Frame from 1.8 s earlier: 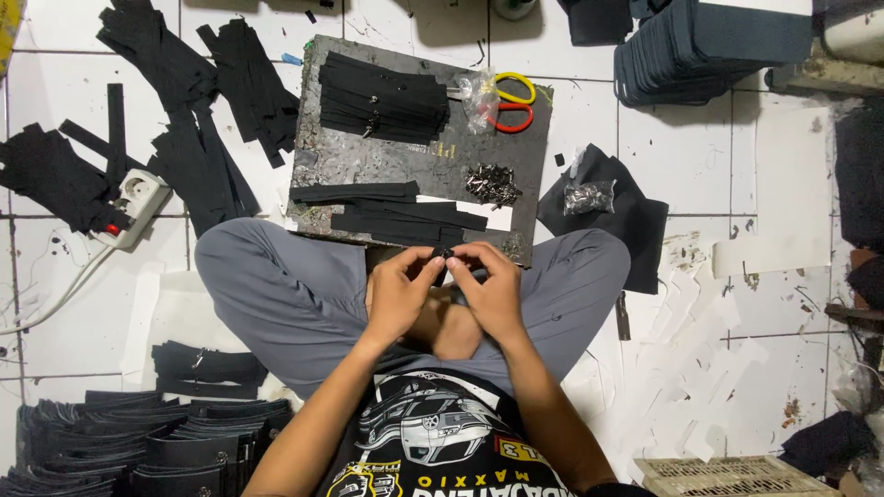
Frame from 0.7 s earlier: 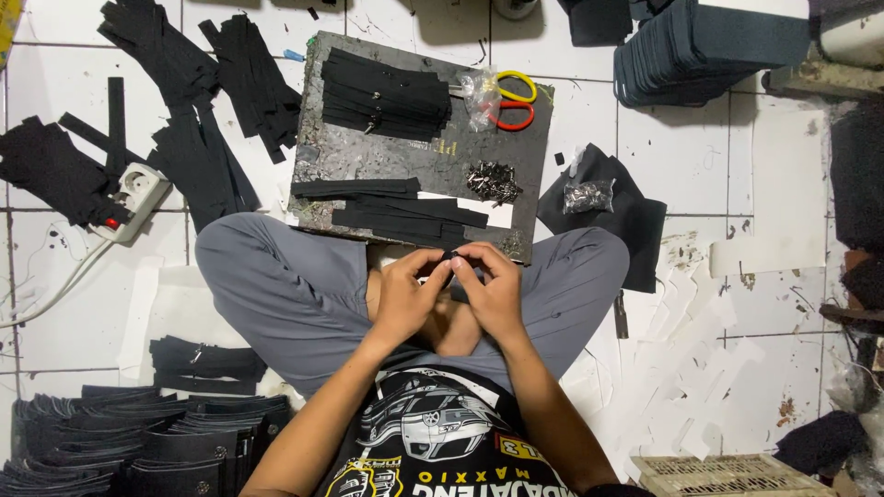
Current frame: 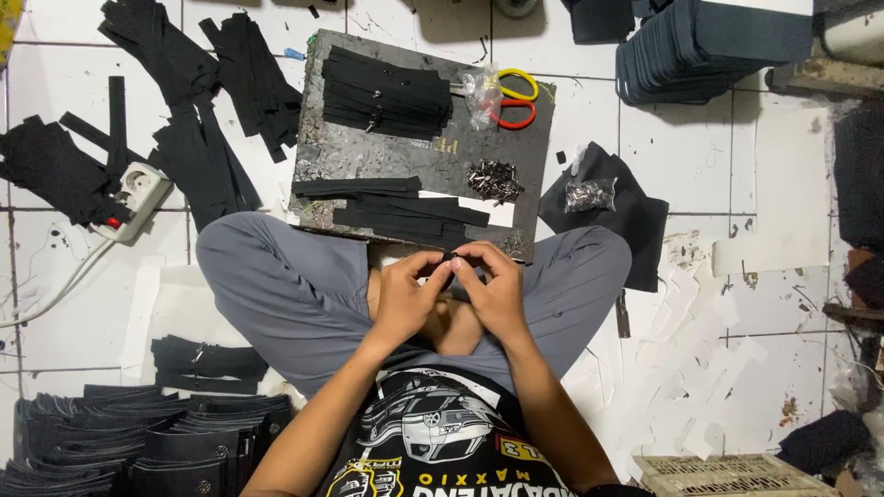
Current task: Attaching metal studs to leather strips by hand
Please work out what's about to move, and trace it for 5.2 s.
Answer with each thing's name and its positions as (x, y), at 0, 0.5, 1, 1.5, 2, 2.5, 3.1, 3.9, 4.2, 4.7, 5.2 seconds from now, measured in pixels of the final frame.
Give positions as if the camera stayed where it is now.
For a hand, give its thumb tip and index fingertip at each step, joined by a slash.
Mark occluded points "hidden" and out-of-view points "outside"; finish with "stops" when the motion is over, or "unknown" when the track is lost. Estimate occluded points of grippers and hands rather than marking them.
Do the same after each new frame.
black strip: (447, 260) (454, 271) (453, 271) (454, 269) (453, 263) (456, 278) (453, 269) (455, 267) (454, 268) (453, 272) (436, 255)
left hand: (450, 265)/(451, 263) (451, 264)/(452, 259) (452, 265)/(453, 262) (451, 266)/(452, 262) (451, 263)/(454, 261) (448, 265)/(453, 263) (447, 263)/(450, 262) (450, 261)/(455, 260) (449, 264)/(454, 261) (450, 260)/(452, 256) (415, 243)/(418, 237)

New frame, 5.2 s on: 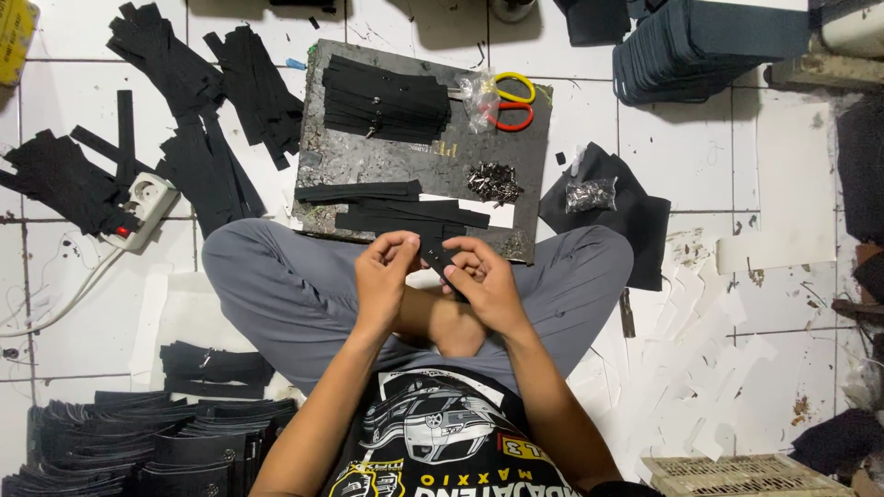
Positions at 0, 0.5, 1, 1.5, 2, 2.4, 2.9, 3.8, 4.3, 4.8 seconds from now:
left hand: (415, 244)/(417, 238) (432, 253)/(432, 249) (413, 246)/(414, 243) (407, 243)/(408, 239) (422, 253)/(422, 259) (420, 251)/(423, 257) (406, 243)/(409, 247) (411, 240)/(407, 253) (397, 242)/(397, 249) (381, 237)/(381, 239)
right hand: (449, 270)/(446, 245) (438, 263)/(434, 260) (441, 269)/(434, 260) (441, 265)/(434, 256) (448, 262)/(439, 258) (437, 266)/(432, 266) (444, 269)/(437, 264) (447, 259)/(434, 259) (440, 265)/(434, 269) (448, 266)/(443, 246)

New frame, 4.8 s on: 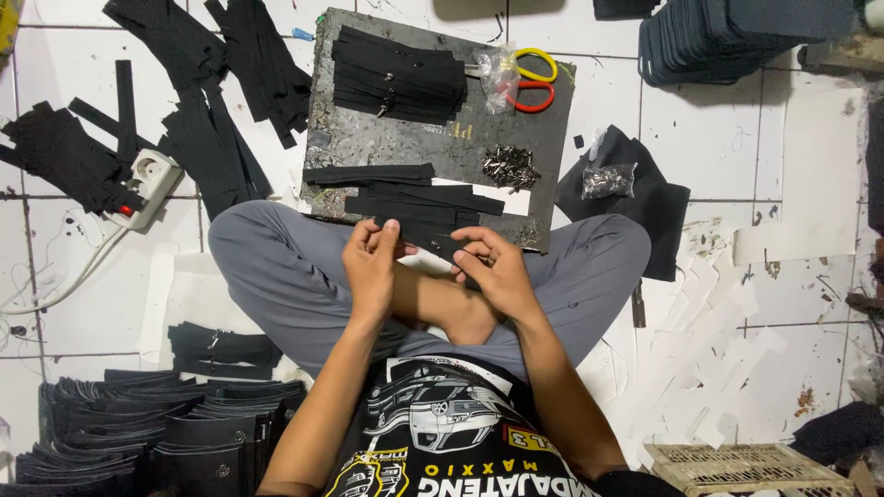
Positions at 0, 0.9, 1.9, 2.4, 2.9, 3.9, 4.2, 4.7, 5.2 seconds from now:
black strip: (430, 242) (409, 131) hidden hidden hidden hidden hidden hidden hidden
black strip: hidden hidden (430, 208) (465, 209) (448, 256) (463, 266) stops
left hand: (391, 225)/(390, 227) (369, 161)/(363, 141) (412, 235)/(412, 215) (425, 228)/(431, 214) (439, 226)/(437, 215) (457, 253)/(460, 252) stops
right hand: (459, 257)/(454, 236) (469, 162)/(472, 141) (462, 214)/(455, 209) (469, 221)/(470, 209) (454, 266)/(454, 250) (467, 253)/(467, 243) stops

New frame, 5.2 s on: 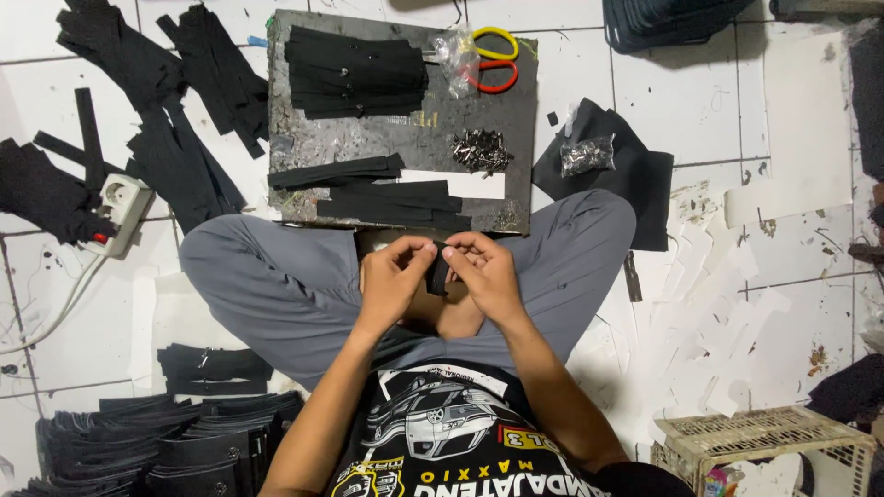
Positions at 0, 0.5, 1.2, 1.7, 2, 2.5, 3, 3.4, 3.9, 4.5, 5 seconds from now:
black strip: (437, 269) (437, 272) (430, 244) (469, 239) (454, 248) (432, 256) (437, 270) (444, 261) (442, 249) (447, 246) (441, 240)
left hand: (430, 253)/(433, 252) (434, 255)/(433, 254) (375, 253)/(376, 253) (443, 253)/(447, 233) (446, 253)/(444, 248) (428, 249)/(427, 242) (432, 251)/(436, 256) (439, 250)/(444, 249) (438, 238)/(440, 235) (442, 242)/(440, 235) (434, 243)/(436, 234)
right hand: (448, 254)/(446, 245) (445, 258)/(443, 249) (470, 248)/(475, 243) (451, 250)/(456, 243) (434, 271)/(452, 270) (443, 250)/(444, 249) (440, 258)/(440, 248) (454, 250)/(451, 242) (453, 238)/(453, 225) (456, 240)/(452, 233) (459, 192)/(461, 181)

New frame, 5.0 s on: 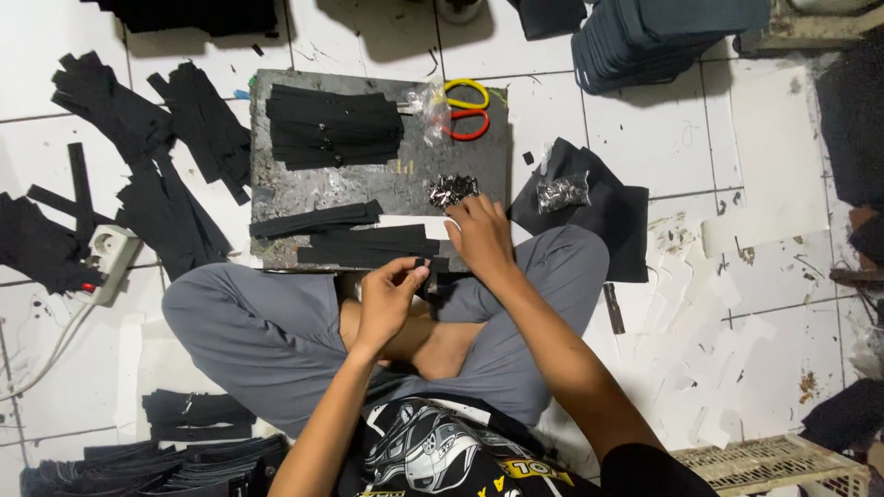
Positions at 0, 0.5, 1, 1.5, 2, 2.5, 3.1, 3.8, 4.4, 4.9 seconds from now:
black strip: (431, 269) (418, 267) (409, 263) (406, 266) (408, 263) (410, 263) (415, 262) (420, 269) stops
small metal stud: hidden hidden (456, 258) (439, 250) (440, 257) (439, 263) (445, 260) (435, 268) stops
left hand: (424, 273)/(425, 265) (410, 262)/(413, 254) (408, 261)/(412, 254) (406, 263)/(410, 256) (410, 263)/(413, 258) (412, 265)/(415, 258) (415, 266)/(418, 260) (425, 271)/(426, 272) stops
right hand: (447, 223)/(448, 213) (450, 223)/(452, 221) (463, 254)/(463, 252) (448, 255)/(439, 242) (449, 261)/(445, 246) (450, 264)/(447, 255) (453, 264)/(454, 248) (438, 273)/(438, 262) stops

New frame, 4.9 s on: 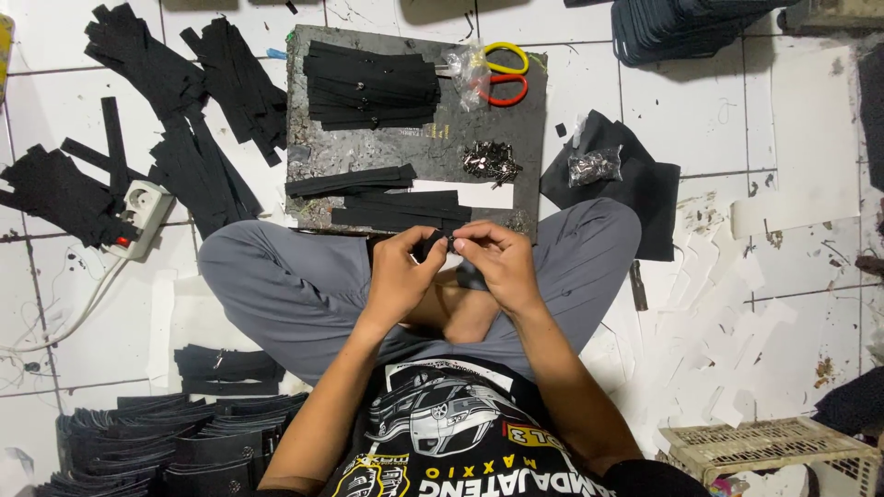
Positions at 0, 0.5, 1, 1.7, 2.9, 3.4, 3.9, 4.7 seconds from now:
black strip: (437, 242) (437, 242) (445, 241) (445, 242) (449, 247) (449, 247) (451, 251) (455, 257)
left hand: (443, 242)/(444, 243) (446, 245)/(449, 245) (442, 239)/(444, 242) (443, 244)/(443, 245) (453, 250)/(453, 248) (453, 249)/(452, 246) (453, 254)/(456, 249) (451, 259)/(457, 252)

